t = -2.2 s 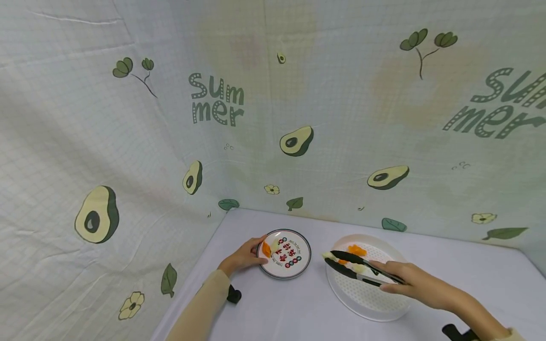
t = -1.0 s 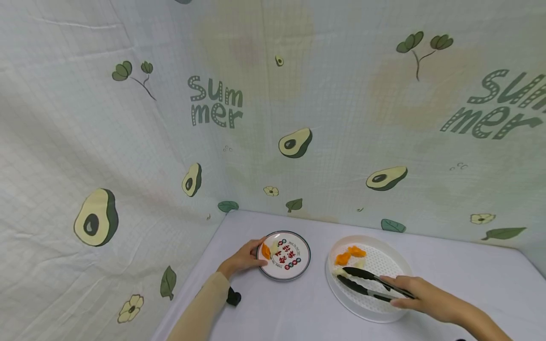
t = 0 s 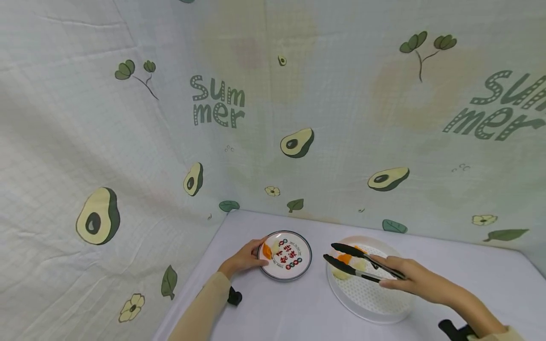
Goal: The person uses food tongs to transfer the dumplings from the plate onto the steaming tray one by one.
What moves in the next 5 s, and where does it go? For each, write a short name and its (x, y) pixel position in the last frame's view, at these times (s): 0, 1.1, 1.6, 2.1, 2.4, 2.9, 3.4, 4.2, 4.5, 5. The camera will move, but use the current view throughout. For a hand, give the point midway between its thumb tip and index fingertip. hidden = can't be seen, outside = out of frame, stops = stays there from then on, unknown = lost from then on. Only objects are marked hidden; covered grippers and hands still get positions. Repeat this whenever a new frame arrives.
black-tipped metal food tongs: (363, 266) (310, 247) (303, 249) (300, 252) (301, 251) (303, 252) (307, 251) (313, 253) stops
pale yellow dumpling: (274, 248) (274, 248) (274, 248) (274, 248) (274, 248) (276, 249) (281, 247) (288, 249) (289, 249) (293, 245)
right hand: (379, 274) (320, 251) (312, 252) (309, 255) (309, 256) (310, 257) (315, 256) (321, 257) stops

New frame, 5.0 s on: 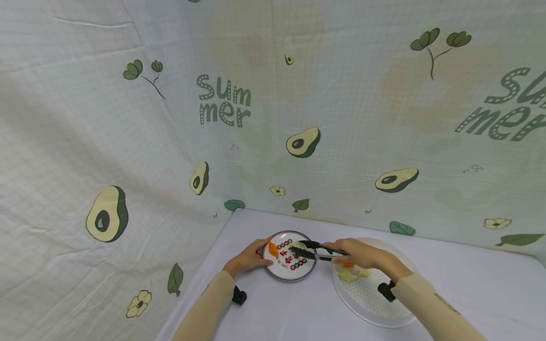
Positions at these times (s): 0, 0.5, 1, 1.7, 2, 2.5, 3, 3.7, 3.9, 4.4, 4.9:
black-tipped metal food tongs: (320, 252) (338, 253) (366, 259) (405, 271) (415, 276) (420, 284) (420, 283) (394, 270) (377, 266) (340, 261) (311, 258)
pale yellow dumpling: (298, 245) (313, 244) (340, 247) (377, 256) (386, 261) (392, 271) stops
right hand: (330, 257) (350, 258) (381, 265) (422, 280) (433, 284) (439, 292) (439, 291) (412, 277) (394, 274) (352, 268) (321, 264)

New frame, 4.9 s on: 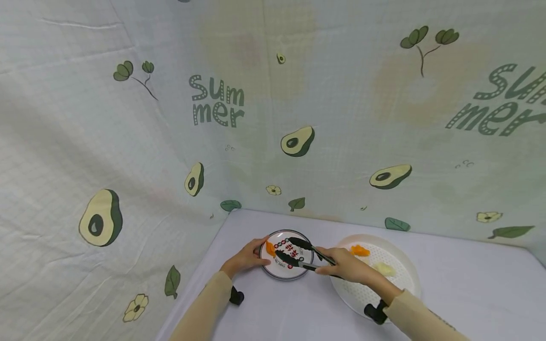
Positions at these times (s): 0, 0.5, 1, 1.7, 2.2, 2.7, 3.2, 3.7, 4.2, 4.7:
black-tipped metal food tongs: (307, 257) (293, 256) (290, 255) (290, 257) (292, 256) (302, 253) (324, 258) (356, 267) (381, 288) (394, 300)
orange dumpling: (270, 248) (270, 248) (270, 246) (273, 245) (275, 243) (283, 239) (301, 240) (329, 247) (351, 263) (364, 278)
right hand: (317, 262) (302, 261) (297, 264) (297, 266) (299, 264) (311, 262) (336, 267) (368, 280) (398, 302) (412, 317)

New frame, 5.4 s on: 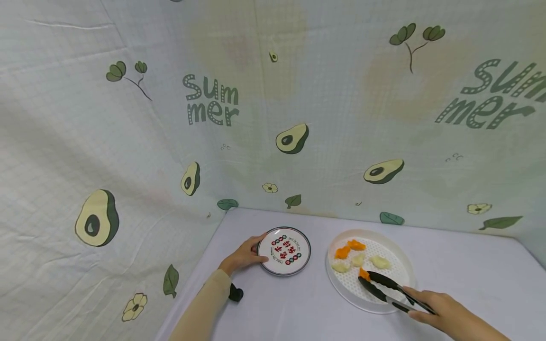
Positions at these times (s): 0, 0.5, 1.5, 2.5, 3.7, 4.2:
black-tipped metal food tongs: (393, 294) (390, 287) (322, 257) (294, 256) (295, 260) (295, 261)
right hand: (411, 310) (410, 299) (335, 266) (304, 265) (306, 274) (306, 277)

